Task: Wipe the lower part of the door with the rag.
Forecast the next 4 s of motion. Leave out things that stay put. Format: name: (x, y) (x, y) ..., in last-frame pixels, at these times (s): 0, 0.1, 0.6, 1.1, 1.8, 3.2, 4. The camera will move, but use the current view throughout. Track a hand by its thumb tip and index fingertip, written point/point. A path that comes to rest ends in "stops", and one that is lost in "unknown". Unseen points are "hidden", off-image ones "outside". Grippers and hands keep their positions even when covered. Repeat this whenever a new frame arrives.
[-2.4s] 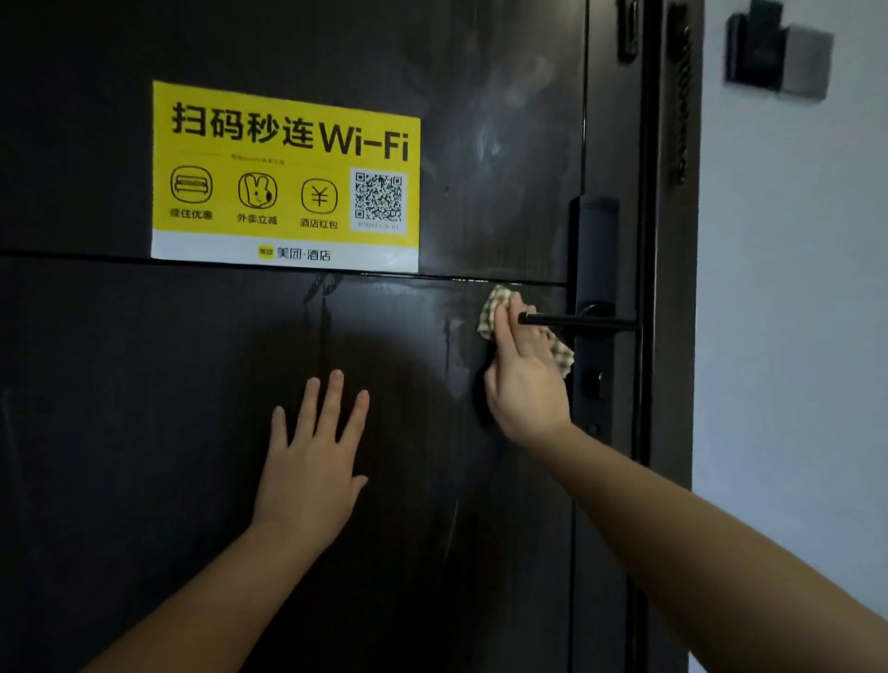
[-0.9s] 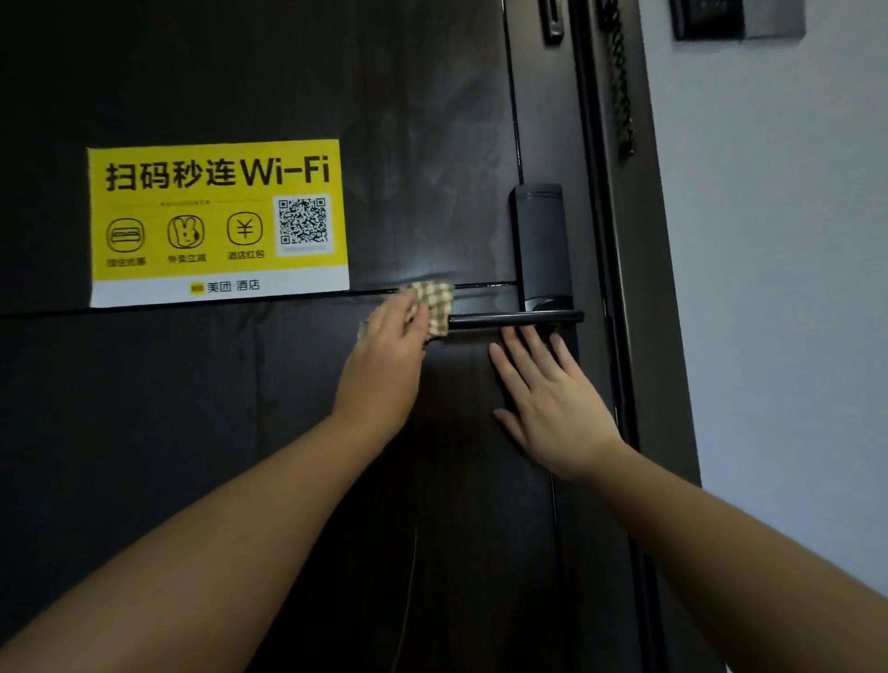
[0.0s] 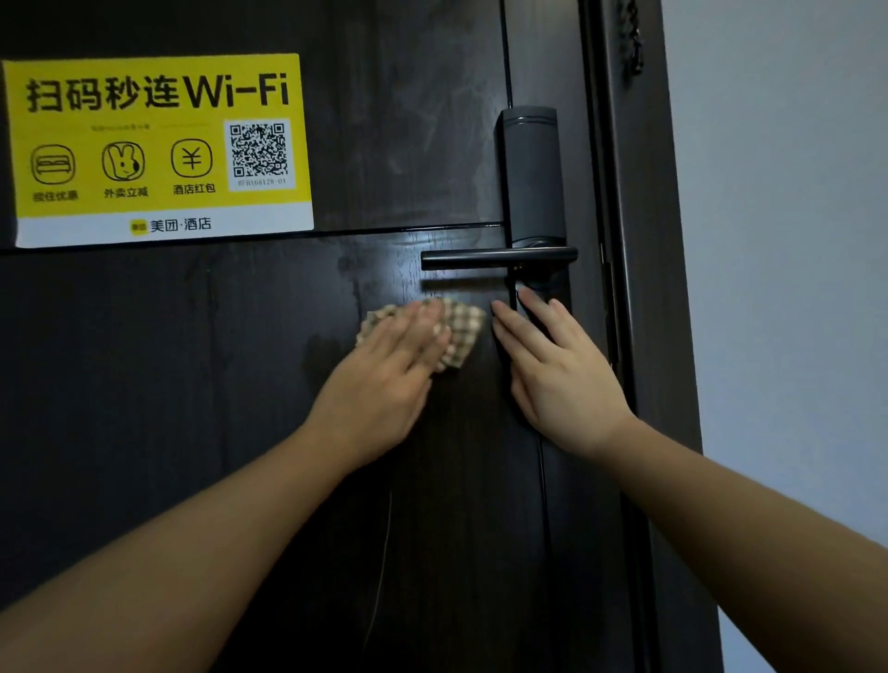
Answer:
beige checkered rag: (433, 327) (411, 334) (327, 277) (370, 315) (447, 417) (331, 470) (414, 444)
left hand: (427, 372)/(435, 323) (427, 389)/(426, 335) (365, 329)/(338, 271) (381, 371)/(399, 317) (433, 469)/(471, 426) (327, 530)/(367, 468) (426, 503)/(453, 450)
right hand: (513, 364)/(501, 323) (514, 368)/(501, 323) (504, 369)/(500, 323) (495, 382)/(487, 329) (504, 414)/(495, 348) (507, 460)/(480, 394) (552, 470)/(516, 407)

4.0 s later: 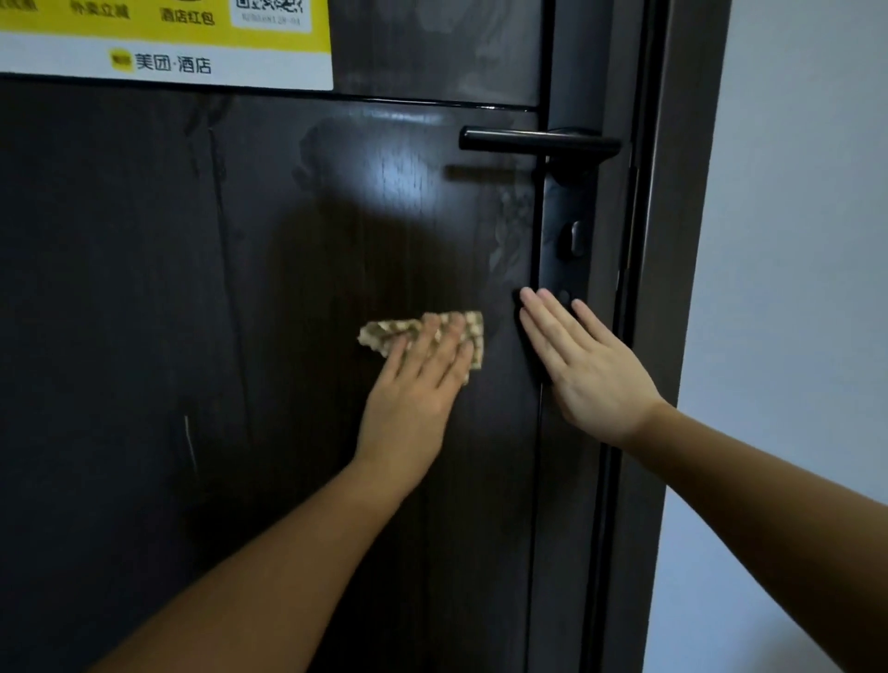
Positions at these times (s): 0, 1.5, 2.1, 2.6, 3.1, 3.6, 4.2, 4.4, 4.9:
beige checkered rag: (427, 334) (361, 437) (373, 455) (395, 298) (446, 359) (464, 430) (475, 464) (442, 575) (382, 510)
left hand: (439, 387)/(463, 342) (356, 476)/(391, 449) (351, 479)/(359, 433) (287, 389)/(288, 308) (290, 399)/(290, 317) (342, 538)/(348, 448) (352, 616)/(329, 541) (349, 620)/(323, 547) (313, 611)/(319, 552)
right hand: (555, 364)/(528, 305) (462, 454)/(464, 383) (398, 476)/(387, 440) (381, 340)/(378, 270) (464, 390)/(426, 337) (471, 455)/(467, 404) (498, 482)/(483, 460) (460, 588)/(448, 572) (362, 562)/(382, 498)

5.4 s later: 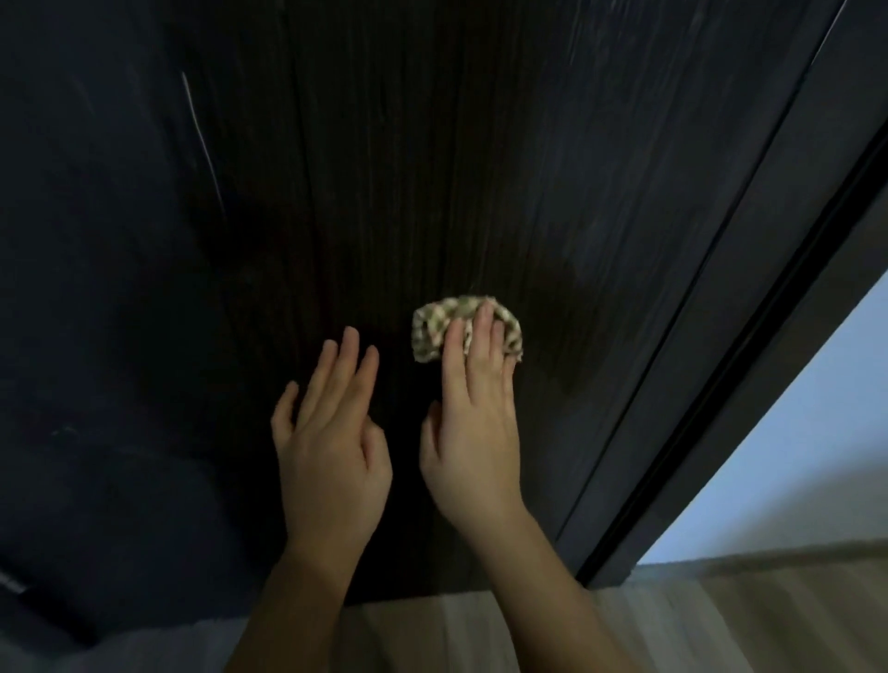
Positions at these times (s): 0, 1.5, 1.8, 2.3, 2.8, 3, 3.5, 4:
beige checkered rag: (463, 325) (468, 418) (445, 233) (463, 295) (517, 241) (566, 321) (630, 342) (695, 214)
left hand: (362, 418)/(365, 345) (458, 424)/(472, 367) (436, 284)/(443, 224) (445, 334)/(464, 292) (481, 284)/(514, 237) (537, 345)/(578, 306) (590, 342)/(624, 313) (461, 356)/(504, 257)
right hand: (436, 407)/(463, 322) (467, 429)/(450, 393) (580, 390)/(621, 318) (555, 415)/(608, 342) (585, 414)/(634, 350) (599, 414)/(655, 351) (641, 395)/(664, 357) (661, 265)/(672, 207)

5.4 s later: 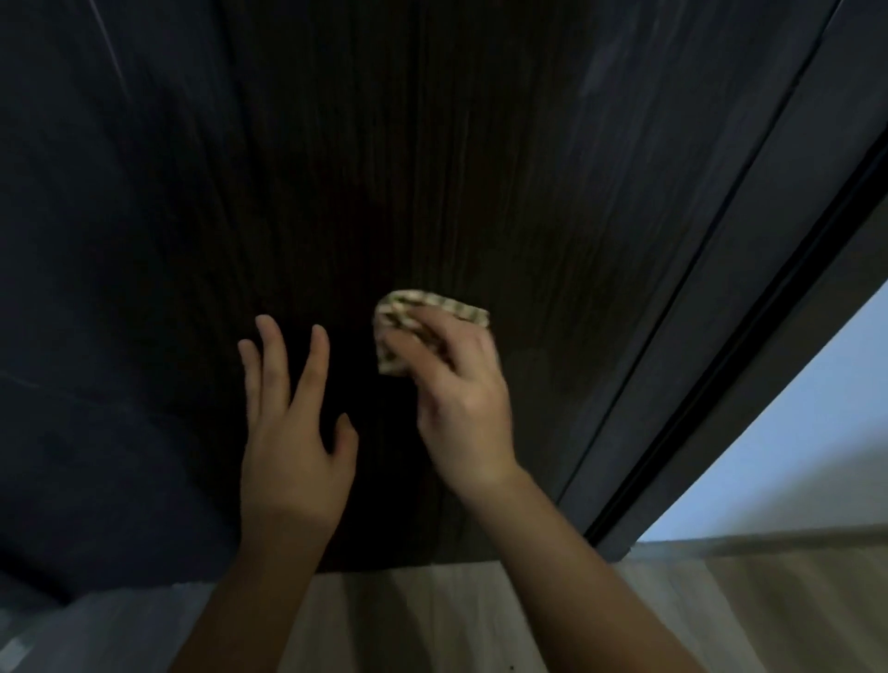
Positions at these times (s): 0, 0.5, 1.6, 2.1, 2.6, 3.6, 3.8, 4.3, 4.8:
beige checkered rag: (423, 323) (442, 385) (533, 404) (561, 435) (504, 463) (520, 530) (531, 473) (454, 512) (436, 552)
left hand: (343, 411)/(315, 324) (341, 418)/(316, 333) (353, 473)/(330, 396) stops
right hand: (428, 358)/(407, 321) (439, 424)/(425, 381) (535, 406)/(561, 390) (564, 435)/(591, 432) (502, 459)/(534, 451) (531, 528)/(545, 519) (540, 464)/(561, 459) (460, 511)/(479, 506) (443, 551)/(444, 544)

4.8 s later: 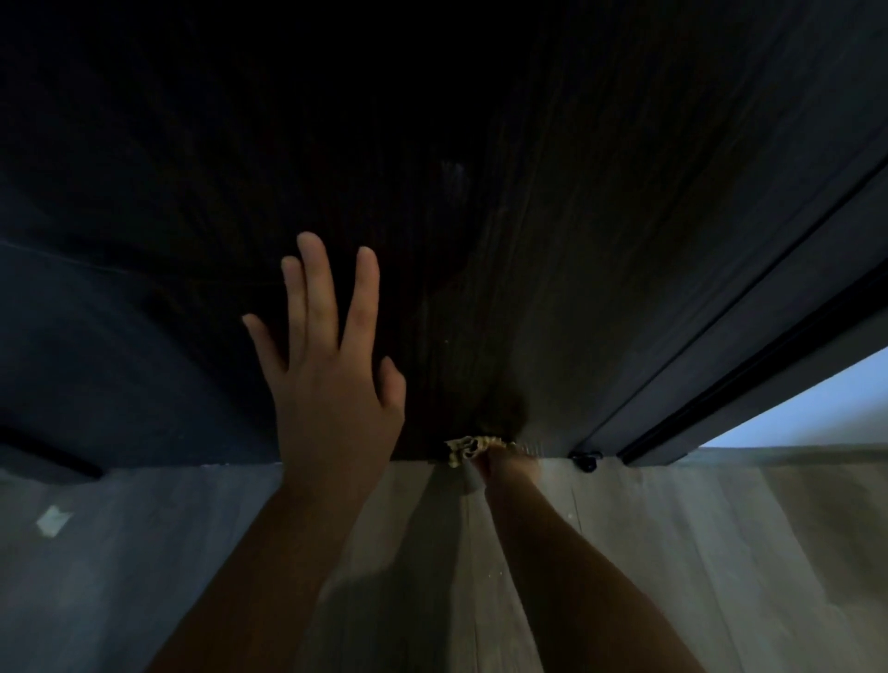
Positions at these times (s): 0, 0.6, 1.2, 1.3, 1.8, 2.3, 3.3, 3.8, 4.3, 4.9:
beige checkered rag: (477, 448) (472, 241) (393, 217) (428, 173) (449, 195) (438, 294) hidden hidden hidden hidden
left hand: (385, 359)/(353, 248) (372, 357)/(361, 260) (395, 248)/(376, 189) (433, 222)/(422, 160) (443, 250)/(464, 221) (434, 325)/(444, 315) unknown
right hand: (485, 448)/(486, 441) (510, 239)/(528, 252) (561, 316)/(562, 246) (592, 313)/(613, 224) (564, 340)/(585, 255) (553, 341)/(572, 258) unknown

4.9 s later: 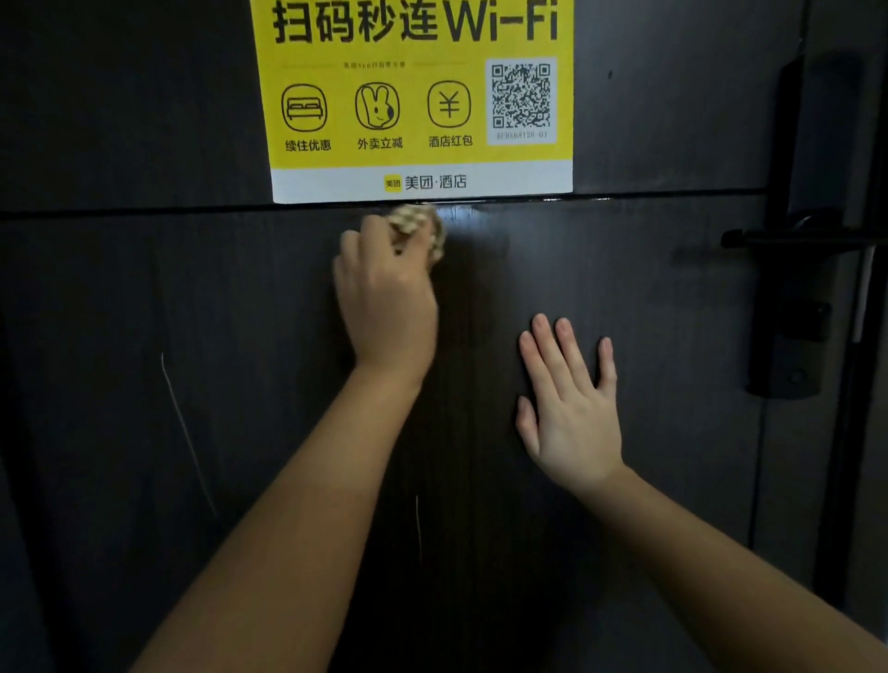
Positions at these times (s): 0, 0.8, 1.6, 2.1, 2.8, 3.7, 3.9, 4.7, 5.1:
beige checkered rag: (416, 232) (446, 476) (440, 574) (412, 481) (540, 404) (542, 333) (565, 280) (528, 268) (524, 342)
left hand: (405, 252)/(411, 226) (445, 485)/(446, 479) (435, 586)/(432, 586) (387, 496)/(411, 478) (517, 413)/(519, 399) (383, 434)/(358, 363) stops
right hand: (524, 390)/(530, 331) (534, 395)/(536, 337) (476, 497)/(485, 432) (537, 487)/(535, 415) (620, 465)/(627, 392) (525, 406)/(525, 340) (540, 325)/(547, 295) (512, 331)/(517, 263) (505, 404)/(511, 337)

